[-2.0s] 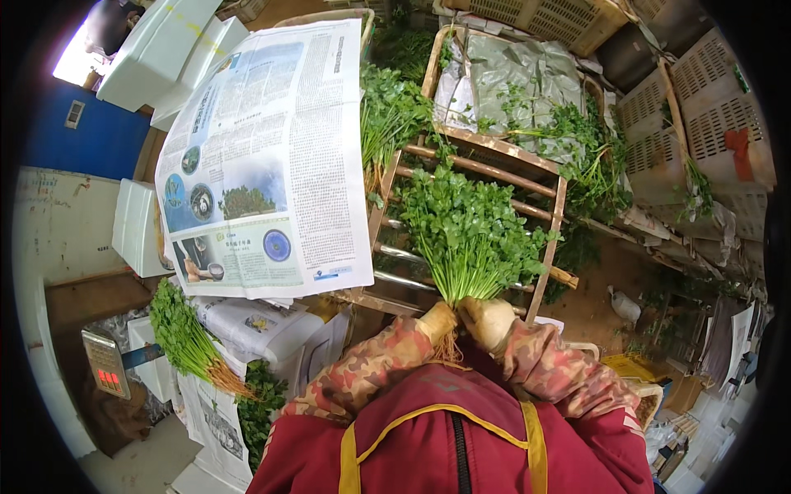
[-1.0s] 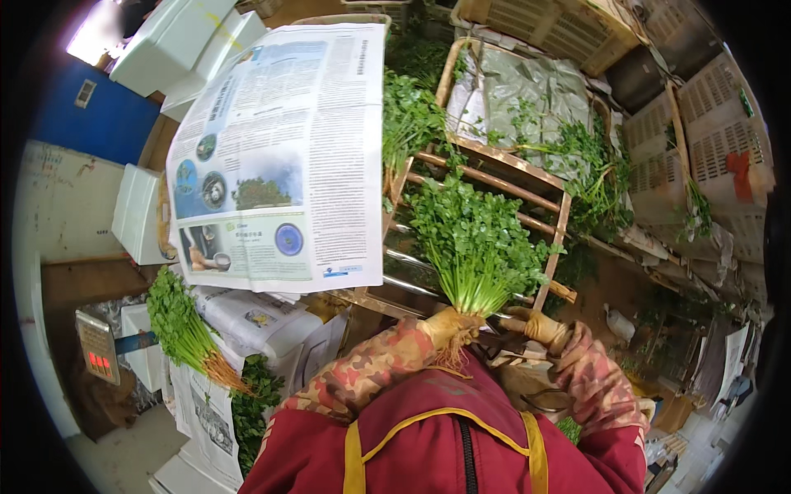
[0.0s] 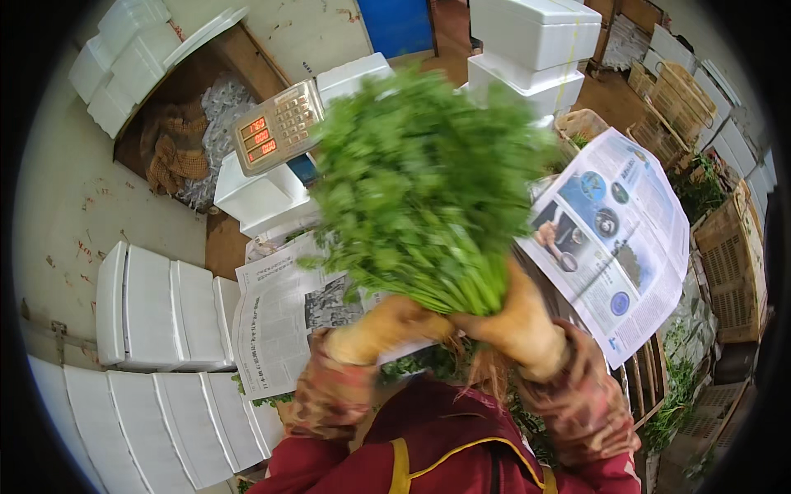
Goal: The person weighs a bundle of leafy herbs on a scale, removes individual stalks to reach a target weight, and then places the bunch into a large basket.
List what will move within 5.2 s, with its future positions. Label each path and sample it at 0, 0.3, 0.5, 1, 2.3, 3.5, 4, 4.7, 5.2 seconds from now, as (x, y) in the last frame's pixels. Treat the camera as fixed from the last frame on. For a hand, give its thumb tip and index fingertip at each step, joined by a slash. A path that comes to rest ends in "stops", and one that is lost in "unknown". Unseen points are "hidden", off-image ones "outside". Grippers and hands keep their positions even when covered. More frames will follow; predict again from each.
bunch of cilantro with roots: (433, 210) (375, 250) (365, 247) (356, 248) (367, 244) (386, 230) (440, 298) hidden hidden
left hand: (441, 332)/(448, 307) (351, 272)/(363, 268) (349, 271)/(361, 270) (309, 251)/(303, 251) (396, 252)/(383, 223) (426, 284)/(432, 262) (481, 390)/(504, 370) outside outside
right hand: (457, 315)/(473, 252) (380, 305)/(412, 262) (394, 313)/(413, 275) (408, 332)/(408, 304) (419, 288)/(429, 284) (451, 331)/(460, 308) outside/(586, 491) outside outside

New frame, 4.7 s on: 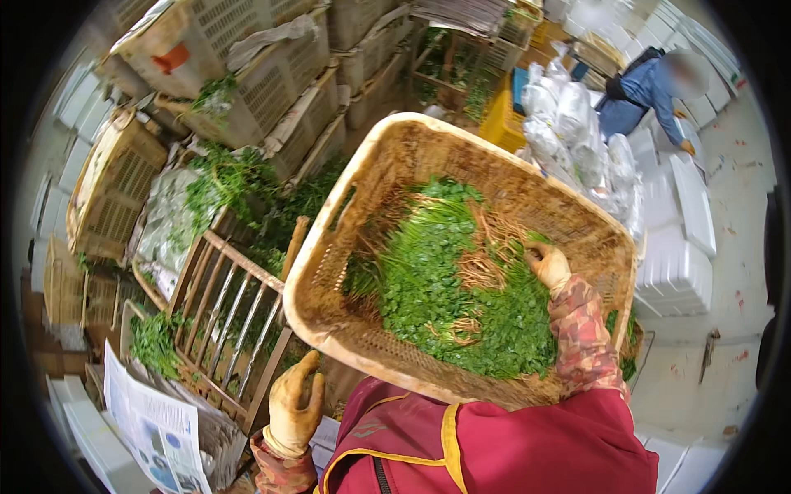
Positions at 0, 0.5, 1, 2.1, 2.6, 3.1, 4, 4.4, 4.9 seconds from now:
bunch of cilantro with roots: (517, 303) (517, 303) (530, 304) (556, 305) (543, 323) (520, 326) (511, 331) (515, 334) (546, 331)
left hand: (320, 379)/(313, 358) (359, 319)/(363, 294) (418, 329)/(426, 308) (519, 276)/(530, 254) (547, 300)/(553, 298) (528, 274)/(535, 277) (525, 287)/(524, 286) (536, 284)/(534, 284) (557, 284)/(552, 287)
right hand: (527, 255)/(528, 247) (558, 290)/(574, 288) (545, 268)/(555, 279) (572, 294)/(579, 301) (562, 297)/(572, 291) (556, 297)/(560, 296) (552, 299)/(570, 292) (554, 298)/(569, 296) (562, 304)/(570, 312)

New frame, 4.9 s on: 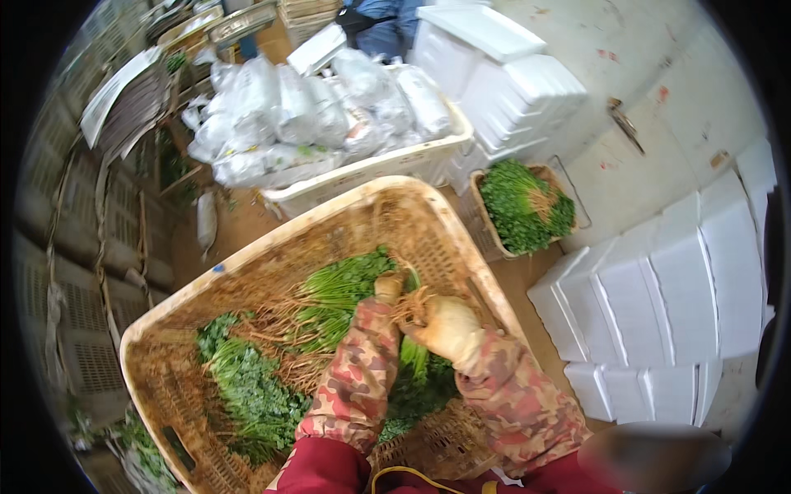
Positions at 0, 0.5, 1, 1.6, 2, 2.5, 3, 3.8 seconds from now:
bunch of cilantro with roots: (418, 364) (421, 361) (413, 364) (414, 364) (455, 350) (163, 416) outside outside
left hand: (403, 268)/(405, 269) (409, 273)/(412, 271) (411, 317)/(419, 301) (371, 304)/(366, 284) (355, 287)/(340, 275) outside outside outside
right hand: (405, 325)/(428, 311) (412, 322)/(425, 301) (393, 320)/(406, 279) (420, 308)/(417, 299) (562, 207)/(541, 172) (51, 327)/(38, 293) outside outside

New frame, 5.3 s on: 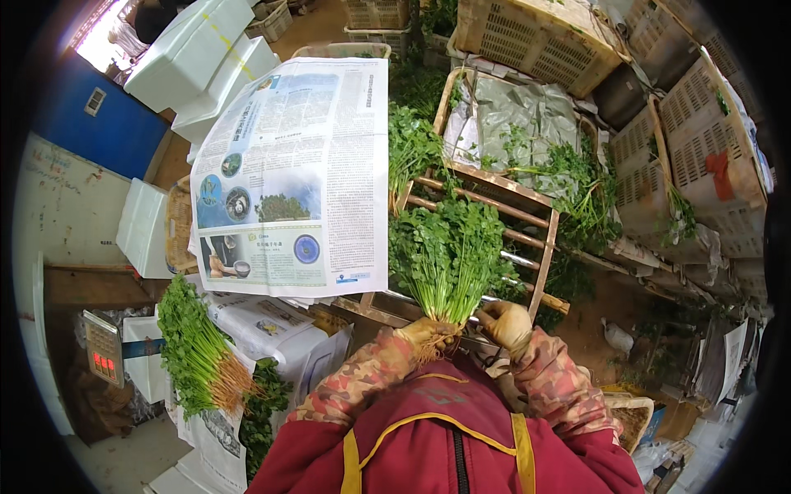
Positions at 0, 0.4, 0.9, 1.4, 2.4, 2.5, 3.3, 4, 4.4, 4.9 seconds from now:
bunch of cilantro with roots: (450, 266) (449, 263) (450, 262) (448, 263) (450, 263) (450, 264) (455, 268) (456, 267) (455, 262) (476, 249)
loose cilantro stalk: hidden (498, 282) (501, 268) (616, 153) hidden hidden hidden hidden hidden hidden
left hand: (454, 328)/(459, 332) (457, 323)/(462, 331) (451, 321)/(447, 328) (450, 318)/(443, 324) (452, 321)/(454, 326) (453, 322)/(455, 327) (457, 325)/(457, 330) (463, 328)/(465, 328) (453, 323)/(467, 320) (458, 317)/(447, 304)
right hand: (477, 314)/(484, 315) (475, 312)/(480, 317) (522, 266)/(527, 265) (589, 244)/(582, 237) (565, 278)/(571, 274) (542, 293)/(546, 290) (447, 376)/(441, 371) (500, 319)/(502, 299) (441, 354)/(430, 335) (458, 312)/(452, 306)

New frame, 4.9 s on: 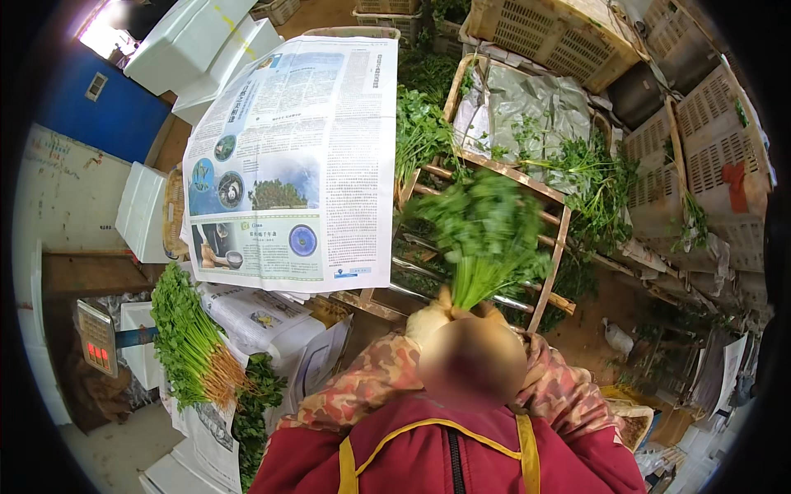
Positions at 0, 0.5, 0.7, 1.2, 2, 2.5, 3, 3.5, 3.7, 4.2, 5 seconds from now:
left hand: (462, 316)/(451, 301) (453, 303)/(451, 293) (438, 302)/(451, 304) (412, 303)/(400, 295) (428, 312)/(428, 308) (476, 326)/(468, 314) (437, 300)/(429, 290) (443, 279)/(429, 258) (457, 297)/(434, 267) (461, 303)/(460, 290) (474, 314)/(478, 316)
right hand: (462, 311)/(456, 304) (472, 300)/(454, 303) (463, 297)/(451, 300) (459, 330)/(455, 311) (452, 303)/(452, 291) (543, 304)/(539, 296) (491, 323)/(488, 307) (480, 313)/(490, 312) (494, 304)/(493, 314) (491, 284)/(493, 284) (503, 283)/(508, 289)

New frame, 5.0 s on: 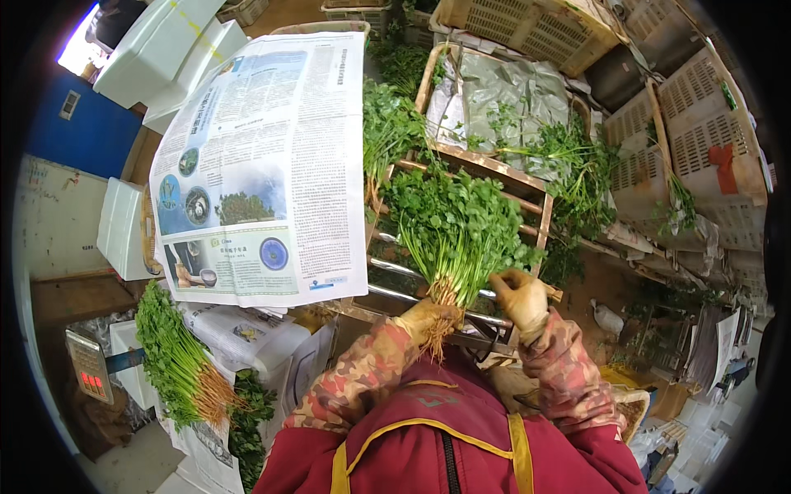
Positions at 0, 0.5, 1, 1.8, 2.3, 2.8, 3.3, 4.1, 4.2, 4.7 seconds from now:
loose cilantro sprig: hidden hidden hidden hidden hidden hidden (515, 264) (534, 246) (604, 202) hidden
left hand: (457, 311)/(461, 313) (453, 311)/(452, 308) (445, 311)/(447, 290) (462, 315)/(464, 295) (454, 304)/(454, 300) stops
right hand: (484, 277)/(489, 283) (629, 221)/(622, 217) (443, 301)/(447, 291) (468, 297)/(465, 288) (546, 219)/(543, 215) (541, 262)/(539, 235) (466, 303)/(463, 291) (578, 219)/(576, 218) (649, 210)/(647, 207) (481, 306)/(470, 289)

